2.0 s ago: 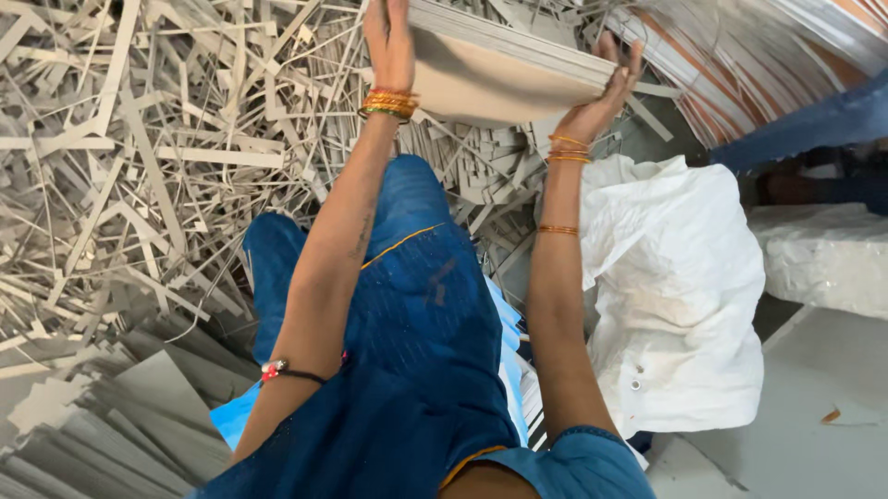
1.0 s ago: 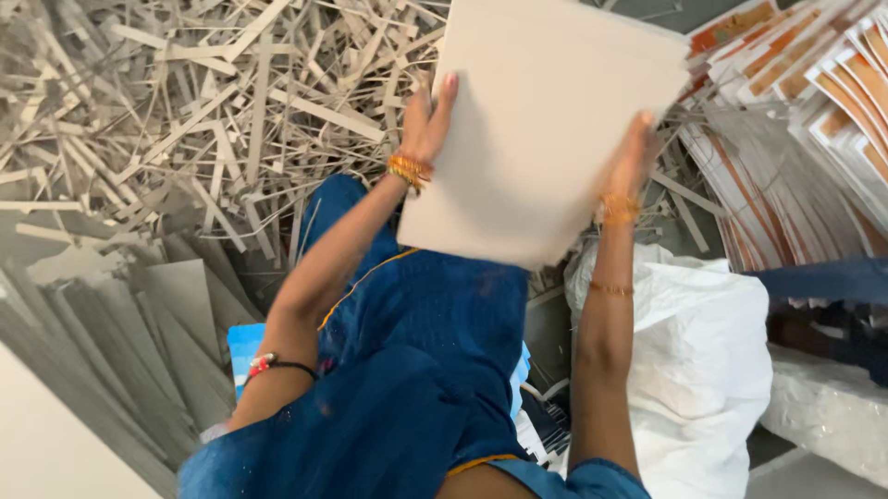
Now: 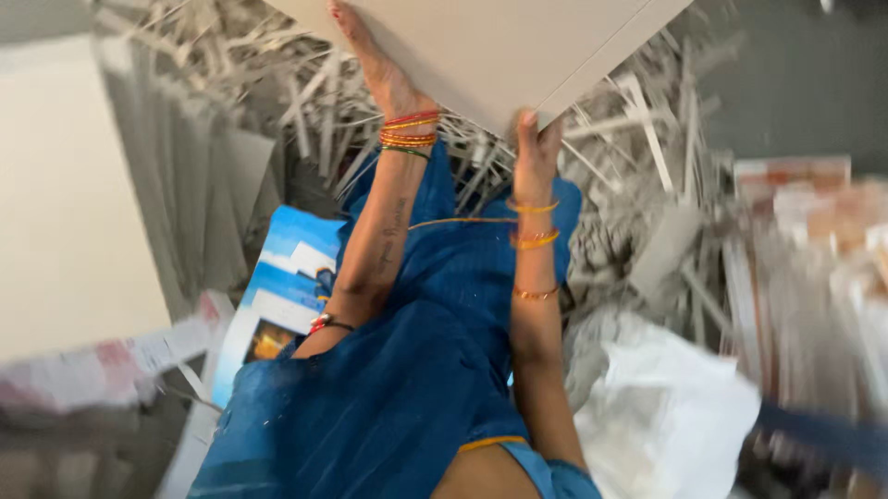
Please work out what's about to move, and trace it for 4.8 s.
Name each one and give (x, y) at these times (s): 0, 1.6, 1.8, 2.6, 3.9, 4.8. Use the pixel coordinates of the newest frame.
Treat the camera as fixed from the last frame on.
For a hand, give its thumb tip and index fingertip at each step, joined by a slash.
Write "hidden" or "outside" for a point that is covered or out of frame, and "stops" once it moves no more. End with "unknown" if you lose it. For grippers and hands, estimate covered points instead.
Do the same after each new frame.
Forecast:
stack of trimmed grey cardboard sheets: (499, 35) hidden hidden (56, 275) hidden hidden
right hand: (531, 119)/(545, 98) (336, 180)/(332, 165) (190, 232)/(215, 229) (436, 177)/(412, 182) (590, 239)/(580, 230) (572, 245)/(585, 224)

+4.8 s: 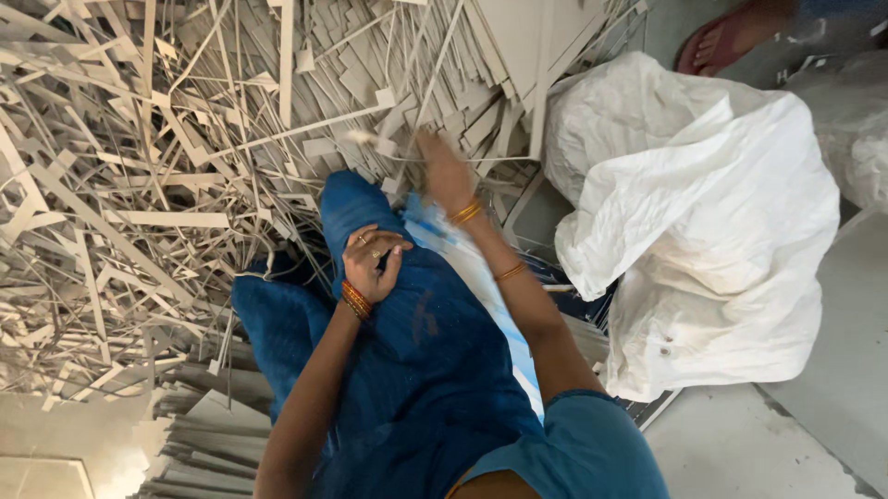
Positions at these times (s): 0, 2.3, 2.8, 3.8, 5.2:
stack of die-cut grey cardboard sheets: (534, 39) hidden outside (363, 215) (290, 126)
left hand: (397, 244)/(406, 245) (404, 225)/(411, 230) (400, 204)/(399, 180) (325, 257)/(318, 239) (219, 161)/(102, 110)

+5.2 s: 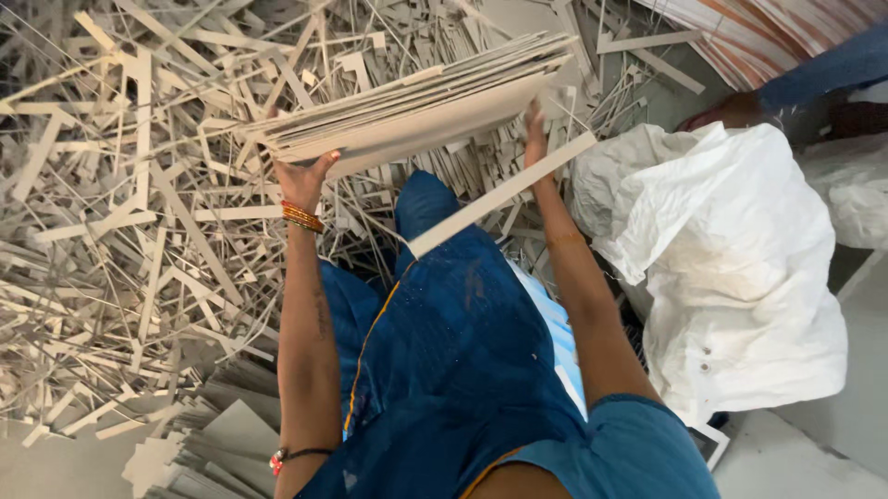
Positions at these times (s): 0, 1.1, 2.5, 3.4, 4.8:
stack of die-cut grey cardboard sheets: (416, 108) (418, 105) (406, 124) (443, 159) (460, 179)
left hand: (349, 139)/(276, 97) (331, 102)/(301, 81) (319, 148)/(303, 143) (366, 188)/(364, 180) (385, 212)/(368, 189)
right hand: (524, 135)/(535, 89) (419, 116)/(427, 40) (425, 134)/(430, 90) (440, 179)/(436, 142) (431, 213)/(438, 179)

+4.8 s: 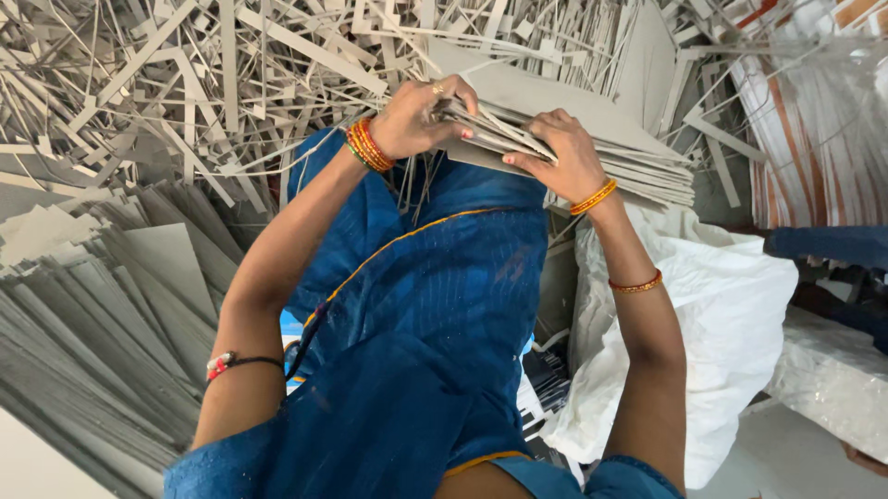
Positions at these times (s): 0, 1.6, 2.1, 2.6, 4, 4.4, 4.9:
stack of die-cut grey cardboard sheets: (555, 150) (575, 85) (590, 74) (573, 71) (530, 93) (522, 75) (532, 76)
bunch of cardboard edge strips: hidden hidden hidden hidden (541, 75) (581, 19) (600, 6)
left hand: (470, 135)/(472, 102) (536, 59)/(547, 5) (549, 28)/outside (518, 75)/(512, 25) (512, 61)/(521, 19) (500, 84)/(492, 10) (489, 88)/(482, 19)

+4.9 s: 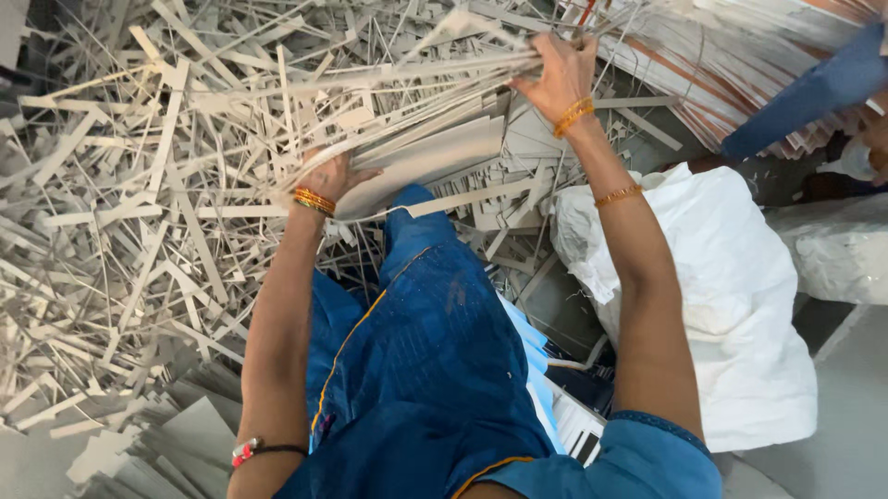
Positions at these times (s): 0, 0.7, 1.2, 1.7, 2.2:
stack of die-cut grey cardboard sheets: (409, 146) (423, 145) (417, 147) (393, 167) (383, 178)
bunch of cardboard edge strips: (423, 76) (425, 107) (403, 112) (373, 118) (387, 127)
left hand: (387, 170)/(355, 129) (412, 175)/(386, 158) (402, 178)/(372, 161) (380, 184)/(355, 149) (453, 253)/(418, 200)
right hand: (503, 81)/(527, 51) (506, 88)/(516, 62) (479, 83)/(447, 43) (473, 112)/(476, 93) (470, 123)/(468, 98)

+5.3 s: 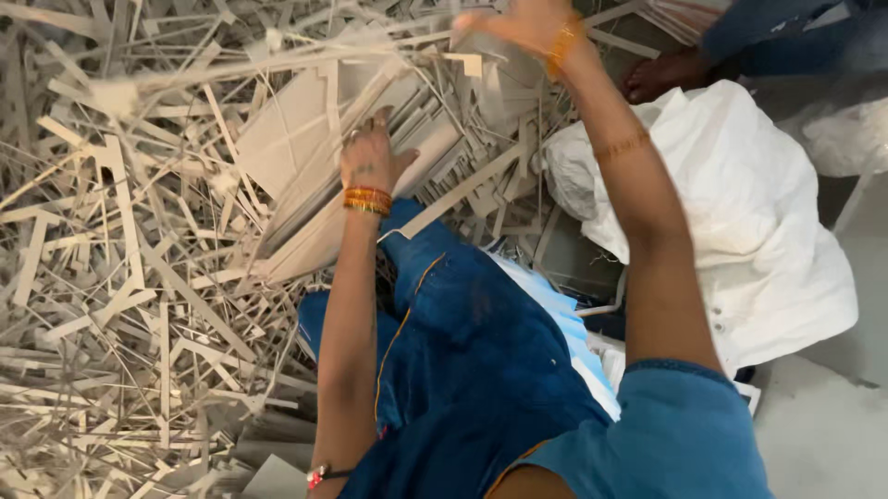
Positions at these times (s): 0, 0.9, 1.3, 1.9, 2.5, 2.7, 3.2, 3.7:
stack of die-cut grey cardboard sheets: (361, 180) (372, 191) (365, 194) (348, 180) (355, 184) (358, 191) (341, 190) (332, 191)
bunch of cardboard edge strips: (319, 58) (320, 81) (431, 65) (453, 62) (453, 62) (453, 62) hidden hidden
left hand: (415, 154)/(386, 110) (428, 149)/(404, 121) (421, 166)/(403, 144) (395, 152)/(356, 91) (406, 155)/(361, 102) (409, 162)/(373, 114) (320, 203)/(271, 174) (290, 235)/(254, 230)
right hand: (468, 23)/outside (426, 63)/(452, 27) (459, 25)/(481, 13) (462, 93)/(452, 74) (525, 158)/(527, 174) (481, 142)/(493, 123) (349, 178)/(353, 114) (360, 172)/(338, 116)

